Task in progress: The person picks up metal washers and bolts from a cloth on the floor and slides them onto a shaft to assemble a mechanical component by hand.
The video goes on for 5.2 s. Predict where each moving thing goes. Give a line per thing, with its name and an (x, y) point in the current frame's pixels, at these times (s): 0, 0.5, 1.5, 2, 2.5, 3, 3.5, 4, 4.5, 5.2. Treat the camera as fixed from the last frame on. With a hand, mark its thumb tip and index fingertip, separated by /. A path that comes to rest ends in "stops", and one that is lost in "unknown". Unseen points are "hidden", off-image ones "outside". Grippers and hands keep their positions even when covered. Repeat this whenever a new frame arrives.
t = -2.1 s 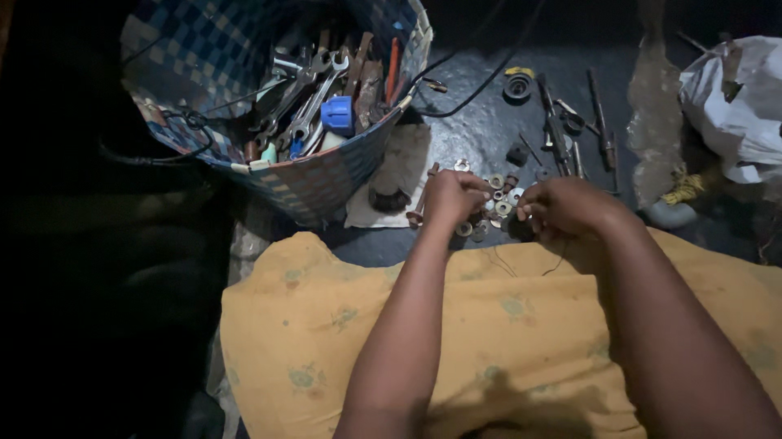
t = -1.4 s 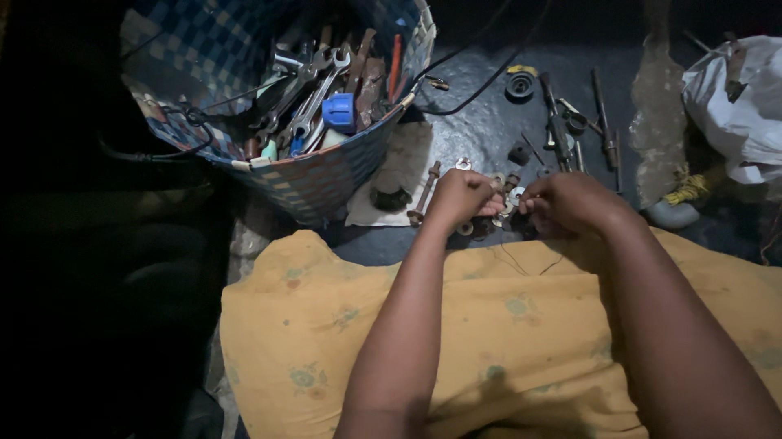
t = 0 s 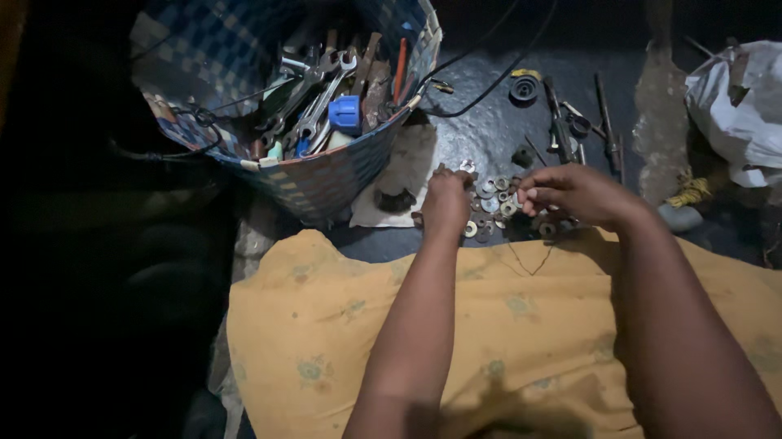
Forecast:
thin wire strung with washers: (524, 207) (523, 212) (510, 199) (513, 198) (526, 198) (522, 219) (525, 221) (531, 222) stops
left hand: (462, 192)/(469, 178) (484, 182)/(484, 176) (503, 182)/(492, 161) (500, 169)/(477, 149) (471, 173)/(475, 169) (469, 206)/(468, 204) (484, 222)/(479, 220) (502, 213)/(501, 204) (508, 211)/(507, 201) (508, 206)/(501, 203)
right hand: (530, 195)/(522, 202) (523, 201)/(517, 209) (513, 200)/(504, 177) (516, 195)/(513, 189) (532, 174)/(524, 187) (525, 216)/(524, 229) (530, 217)/(529, 229) (545, 228)/(533, 233) stops

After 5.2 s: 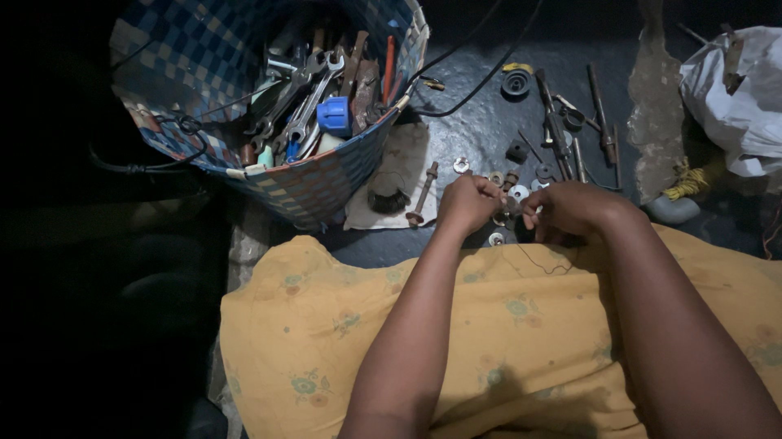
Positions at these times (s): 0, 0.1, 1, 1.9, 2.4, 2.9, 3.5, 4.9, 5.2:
thin wire strung with washers: (529, 219) (529, 219) (529, 219) (532, 220) (532, 220) (525, 212) (515, 202) (502, 201) (527, 209)
left hand: (503, 202)/(497, 200) (501, 200)/(499, 200) (499, 198)/(503, 199) (493, 202)/(500, 194) (493, 198)/(499, 197) (515, 191)/(508, 193) (507, 186)/(505, 186) (476, 148)/(490, 154) (476, 211)/(469, 206)
right hand: (542, 224)/(533, 233) (544, 225)/(531, 233) (541, 228)/(533, 231) (543, 221)/(532, 227) (544, 220)/(535, 226) (532, 215)/(531, 220) (520, 208)/(517, 196) (512, 178)/(505, 180) (531, 175)/(521, 184)

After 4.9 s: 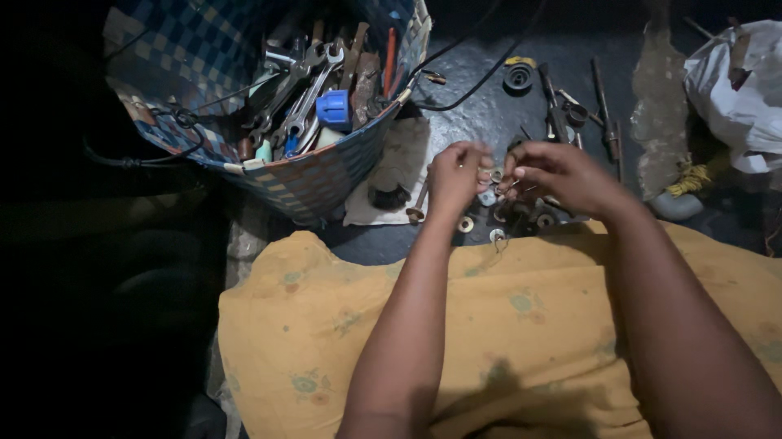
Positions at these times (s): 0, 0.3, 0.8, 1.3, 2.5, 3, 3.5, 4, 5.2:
thin wire strung with washers: (506, 195) (531, 203) (524, 204) (520, 218) (519, 220) (515, 220) (512, 228) (524, 223) (518, 228)
small metal washer: hidden hidden hidden (508, 189) (514, 206) (510, 203) hidden hidden hidden
left hand: (480, 141)/(494, 148) (478, 205)/(472, 200) (486, 201)/(478, 175) (504, 193)/(504, 186) (507, 204)/(508, 205) (507, 191)/(510, 200) (475, 218)/(479, 214) (506, 205)/(509, 199) (506, 215)/(507, 219)
right hand: (516, 172)/(509, 174) (536, 168)/(525, 177) (531, 174)/(518, 180) (537, 217)/(527, 223) (525, 219)/(524, 213) (526, 220)/(520, 220) (522, 223)/(514, 228) (533, 224)/(527, 228) (532, 234)/(529, 232)

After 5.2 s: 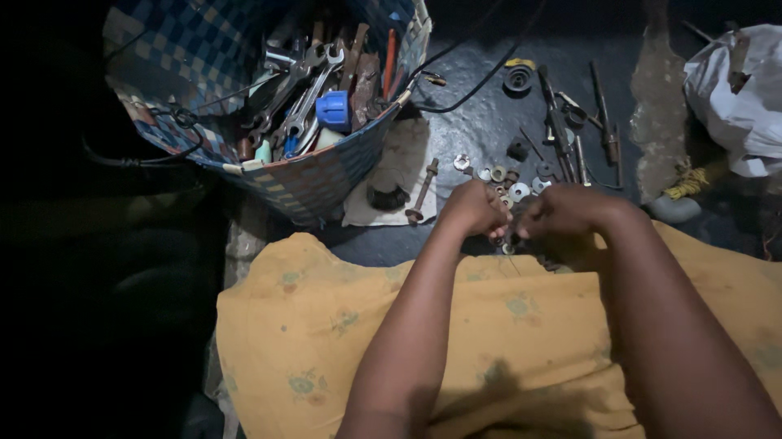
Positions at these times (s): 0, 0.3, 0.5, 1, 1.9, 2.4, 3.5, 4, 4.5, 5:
thin wire strung with washers: (516, 229) (516, 224) (517, 219) (508, 189) (548, 179) (563, 183) (556, 182) (549, 184) (542, 183) (548, 177)
large dark washer: hidden hidden hidden hidden hidden (513, 184) (506, 167) (510, 165) (507, 160) (513, 157)
left hand: (504, 216)/(505, 220) (508, 208)/(507, 215) (504, 202)/(504, 209) (497, 155)/(493, 159) (532, 199)/(545, 182) (522, 201)/(514, 184) (507, 175)/(508, 172) (506, 168)/(510, 170) (503, 161)/(510, 163) (502, 165)/(510, 161)
right hand: (530, 235)/(527, 233) (518, 228)/(519, 226) (513, 221)/(504, 218) (516, 182)/(507, 195) (556, 173)/(550, 182) (567, 176)/(565, 179) (562, 180)/(564, 178) (553, 181)/(552, 177) (551, 181)/(543, 181) (556, 171)/(554, 173)

